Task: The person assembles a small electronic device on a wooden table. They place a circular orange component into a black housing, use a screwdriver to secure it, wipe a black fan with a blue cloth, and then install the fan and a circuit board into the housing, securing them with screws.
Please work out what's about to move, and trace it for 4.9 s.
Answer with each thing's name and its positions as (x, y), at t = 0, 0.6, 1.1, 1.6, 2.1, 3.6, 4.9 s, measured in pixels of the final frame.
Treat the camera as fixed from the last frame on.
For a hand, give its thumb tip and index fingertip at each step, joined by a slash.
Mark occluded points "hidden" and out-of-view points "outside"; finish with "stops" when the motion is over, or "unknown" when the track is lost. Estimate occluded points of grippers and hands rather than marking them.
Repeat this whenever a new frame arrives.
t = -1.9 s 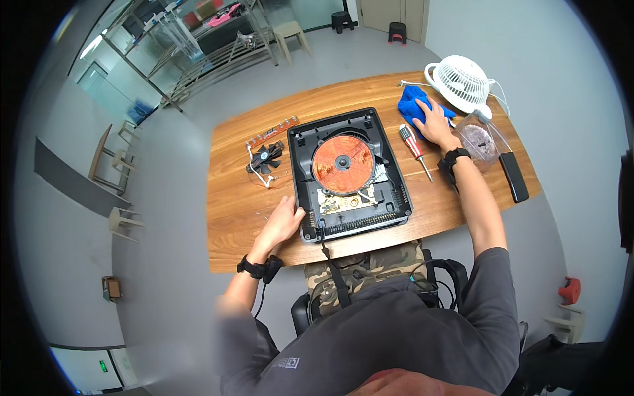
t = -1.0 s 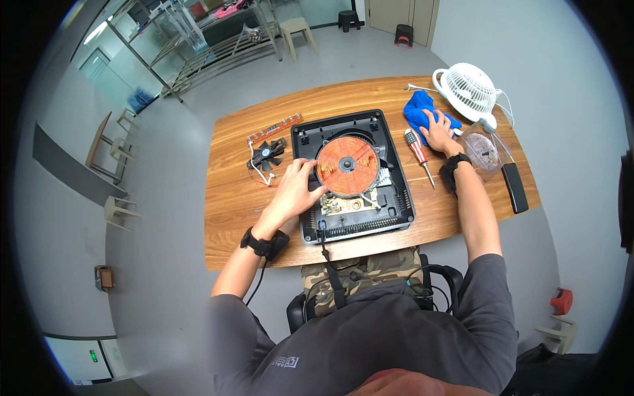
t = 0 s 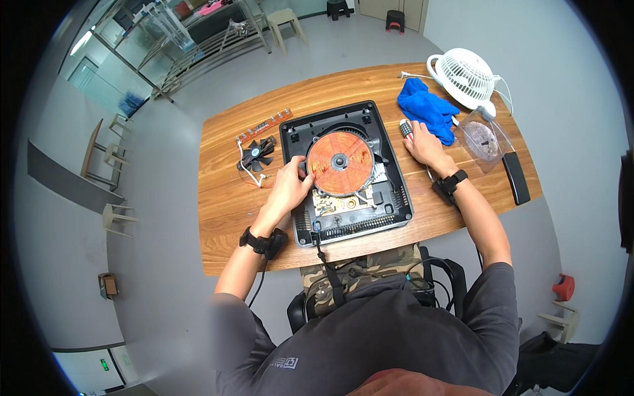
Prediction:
round orange copper coil: (339, 162) (340, 161) (340, 161) (341, 155) (346, 170) (349, 183) (341, 187)
left hand: (311, 175)/(304, 159) (315, 179)/(306, 159) (316, 177)/(306, 157) (316, 170)/(306, 151) (320, 188)/(309, 165) (327, 204)/(312, 194) (326, 208)/(309, 204)
right hand: (406, 142)/(413, 125) (372, 145)/(374, 142) (368, 145)/(370, 143) (370, 139)/(370, 138) (375, 153)/(377, 152) (381, 160)/(378, 155) (378, 161)/(374, 157)

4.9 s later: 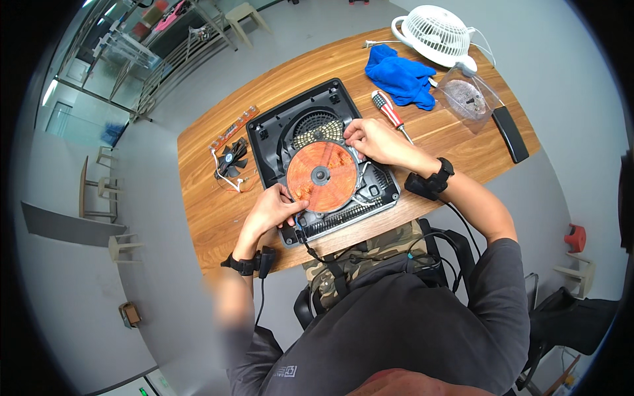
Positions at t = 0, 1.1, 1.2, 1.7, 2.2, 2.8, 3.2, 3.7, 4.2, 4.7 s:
round orange copper coil: (321, 175) (310, 181) (307, 182) (290, 203) (286, 216) stops
red and white screwdriver: (392, 116) (392, 116) (392, 116) (392, 116) (383, 108) (386, 109) (399, 103) (249, 210) (250, 228) (254, 232)
small metal screw: hidden hidden hidden hidden hidden hidden (255, 209) (306, 194) (310, 198) (306, 206)
left hand: (308, 201)/(291, 200) (309, 200)/(292, 200) (306, 197)/(293, 199) (238, 216)/(236, 213) (251, 220)/(243, 221) (249, 220)/(246, 216) (255, 211)/(251, 212) (305, 200)/(300, 198) (310, 201)/(302, 197) (314, 202)/(307, 199)
right hand: (353, 141)/(349, 137) (353, 143)/(347, 136) (354, 141)/(347, 135) (353, 143)/(345, 133) (382, 104)/(393, 95) (381, 107)/(386, 92) (389, 85)/(394, 65) (291, 160)/(287, 126) (291, 180)/(286, 146) (293, 179)/(290, 145)

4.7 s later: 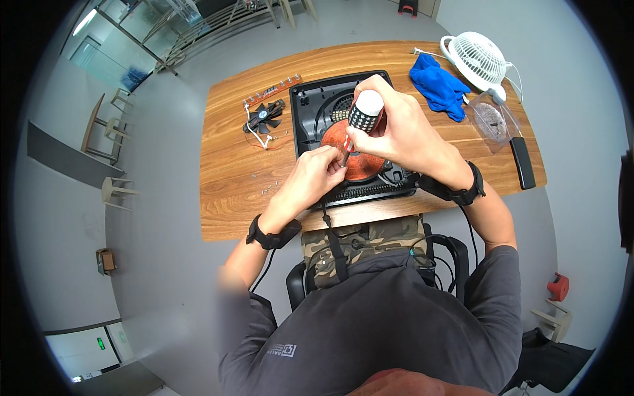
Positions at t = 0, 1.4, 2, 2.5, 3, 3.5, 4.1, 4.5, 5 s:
red and white screwdriver: (357, 128) (349, 143) (344, 149) (342, 154) (340, 156) (340, 158) (337, 156) (337, 161) (337, 166)
left hand: (344, 170)/(337, 166) (342, 187)/(340, 154) stops
right hand: (349, 131)/(356, 100) (344, 152)/(345, 116) (341, 158)/(336, 128) (340, 162)/(338, 137) (339, 160)/(339, 138) (336, 161)/(336, 138) (332, 163)/(331, 140) (331, 169)/(338, 150) (334, 175)/(338, 153)

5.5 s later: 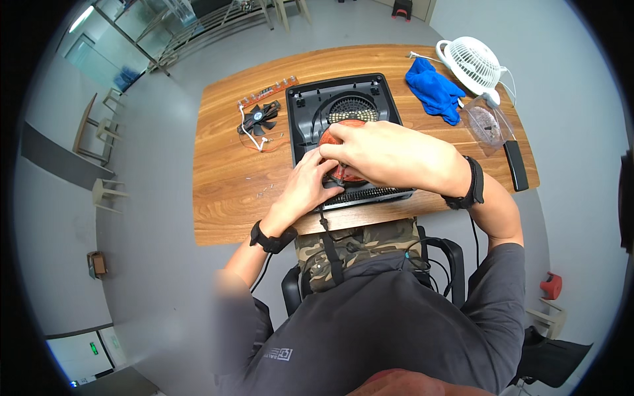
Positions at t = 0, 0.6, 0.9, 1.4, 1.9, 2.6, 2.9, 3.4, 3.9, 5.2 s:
red and white screwdriver: (343, 171) (343, 168) (342, 170) (339, 172) (340, 175) (335, 175) (338, 166) (344, 148) (358, 128) (364, 113)
small metal screw: hidden hidden hidden hidden hidden hidden hidden hidden (266, 165) (333, 145)
left hand: (338, 193)/(337, 164) (337, 192)/(336, 162) (337, 192)/(335, 163) (336, 191)/(335, 163) (338, 191)/(337, 162) (339, 185)/(334, 169) (281, 168)/(282, 157) (273, 186)/(267, 180) (271, 171)/(269, 167) (333, 147)/(330, 142)
right hand: (348, 172)/(334, 153) (345, 170)/(341, 148) (336, 176)/(339, 155) (340, 176)/(337, 156) (346, 184)/(331, 158) (340, 182)/(336, 159) (340, 173)/(340, 151) (349, 151)/(356, 128) (361, 130)/(376, 111) (368, 112)/(383, 98)

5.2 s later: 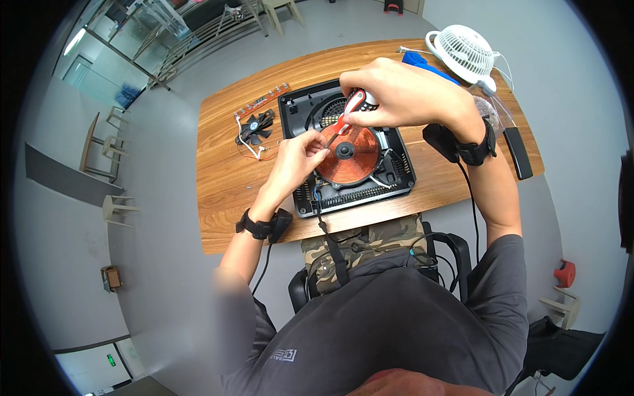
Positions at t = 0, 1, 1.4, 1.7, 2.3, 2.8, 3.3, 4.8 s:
red and white screwdriver: (347, 116) (353, 115) (375, 103) (392, 98) (389, 101) (384, 103) (381, 102) (370, 105)
small metal screw: (326, 148) (333, 149) (353, 136) (373, 121) hidden hidden hidden hidden
left hand: (327, 151)/(323, 146) (333, 151)/(334, 130) (341, 159)/(335, 125) (358, 177)/(358, 128) (356, 182)/(359, 130) (356, 184)/(357, 133) unknown
right hand: (351, 115)/(366, 99) (346, 109)/(364, 89) (373, 95)/(388, 75) (389, 92)/(405, 77) (384, 100)/(399, 85) (378, 102)/(392, 86) (374, 103)/(386, 88) (359, 98)/(366, 84)

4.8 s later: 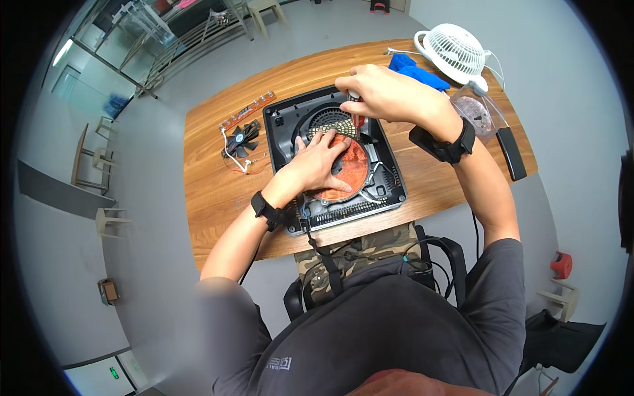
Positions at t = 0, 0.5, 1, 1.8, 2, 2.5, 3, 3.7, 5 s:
right hand: (345, 109)/(352, 93) (360, 100)/(368, 87) (353, 108)/(370, 93) (350, 112)/(358, 95) (358, 117)/(365, 103) (360, 113)/(364, 97) (353, 116)/(366, 99) (353, 119)/(351, 96) (361, 121)/(363, 100)

